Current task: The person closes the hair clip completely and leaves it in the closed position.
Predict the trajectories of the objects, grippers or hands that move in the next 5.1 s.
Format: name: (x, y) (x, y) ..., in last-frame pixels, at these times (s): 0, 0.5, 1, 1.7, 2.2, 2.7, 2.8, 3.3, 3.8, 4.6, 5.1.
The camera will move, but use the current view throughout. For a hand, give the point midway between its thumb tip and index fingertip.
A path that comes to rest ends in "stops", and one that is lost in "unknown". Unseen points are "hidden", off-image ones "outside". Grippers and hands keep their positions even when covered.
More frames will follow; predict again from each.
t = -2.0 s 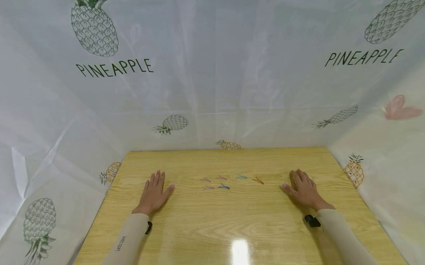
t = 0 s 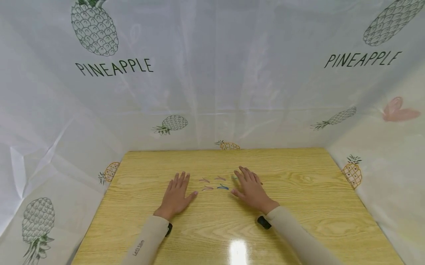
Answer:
pink hair clip: (208, 188) (208, 188) (208, 188) (208, 188) (207, 188) (207, 190) (207, 191) (206, 197) (203, 201) (196, 198) (192, 193)
left hand: (192, 185) (197, 187) (202, 189) (204, 194) (205, 194) (206, 193) (205, 194) (203, 201) (200, 207) (194, 202) (190, 197)
right hand: (234, 183) (222, 186) (215, 190) (212, 191) (211, 191) (210, 193) (210, 194) (209, 199) (205, 205) (198, 201) (193, 196)

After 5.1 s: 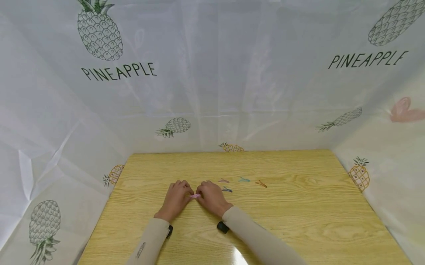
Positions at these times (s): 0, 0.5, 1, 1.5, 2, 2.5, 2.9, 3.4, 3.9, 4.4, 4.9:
blue hair clip: (227, 190) (227, 190) (227, 190) (227, 190) (227, 190) (227, 190) (226, 192) (223, 194) (221, 195) (219, 198) (217, 200)
left hand: (194, 200) (191, 196) (193, 196) (211, 195) (219, 194) (222, 195) (224, 197) (222, 198) (218, 201) (215, 203) (214, 205)
right hand: (197, 199) (195, 195) (197, 195) (218, 191) (233, 191) (234, 195) (231, 195) (229, 199) (225, 200) (222, 202) (220, 204)

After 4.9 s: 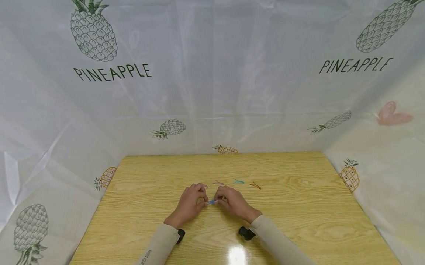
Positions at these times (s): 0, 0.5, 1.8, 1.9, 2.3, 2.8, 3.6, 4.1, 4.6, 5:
blue hair clip: (212, 202) (211, 205) (205, 206) (203, 205) (195, 203) (188, 203) stops
left hand: (209, 207) (207, 211) (201, 211) (199, 209) (191, 206) (184, 207) (184, 207) (189, 198) (193, 187) (196, 186)
right hand: (215, 206) (213, 209) (206, 210) (205, 208) (197, 207) (189, 206) (189, 206) (196, 199) (206, 187) (207, 185)

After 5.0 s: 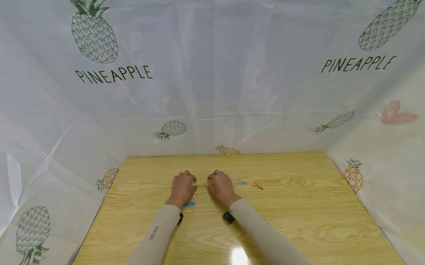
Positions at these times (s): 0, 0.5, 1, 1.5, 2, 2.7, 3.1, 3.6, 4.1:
pink hair clip: (203, 185) (203, 185) (204, 186) (205, 190) (208, 195) (210, 201) (211, 203) (211, 207) (212, 208)
left hand: (197, 187) (201, 190) (202, 189) (202, 193) (206, 200) (208, 206) (208, 209) (209, 212) (209, 214)
right hand: (208, 186) (208, 188) (208, 190) (210, 193) (213, 198) (214, 204) (215, 206) (216, 210) (217, 212)

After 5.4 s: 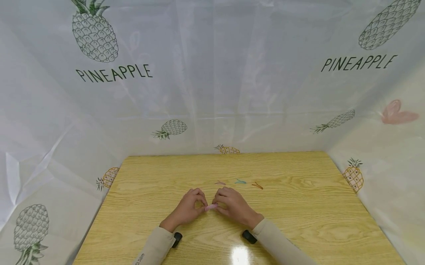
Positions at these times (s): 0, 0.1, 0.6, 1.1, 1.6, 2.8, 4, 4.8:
pink hair clip: (211, 207) (210, 205) (209, 200) (204, 196) stops
left hand: (209, 212) (208, 209) (205, 205) (201, 200) (200, 199) (205, 195) (216, 187) (215, 188)
right hand: (214, 210) (214, 208) (212, 203) (207, 199) (206, 197) (212, 193) (224, 186) (222, 190)

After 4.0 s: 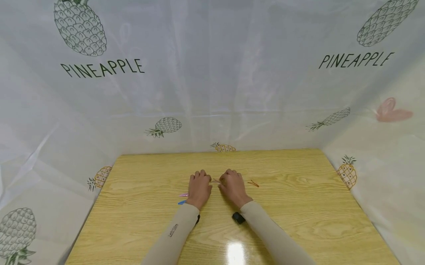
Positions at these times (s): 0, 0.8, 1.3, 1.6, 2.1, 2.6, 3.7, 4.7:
pink hair clip: (215, 180) (212, 186) (214, 189) (214, 191) (214, 195) (213, 198) (206, 201) (199, 201)
left hand: (212, 186) (211, 187) (211, 193) (212, 195) (210, 199) (208, 204) (202, 206) (196, 205)
right hand: (220, 185) (217, 189) (218, 192) (219, 194) (217, 198) (216, 203) (208, 204) (202, 203)

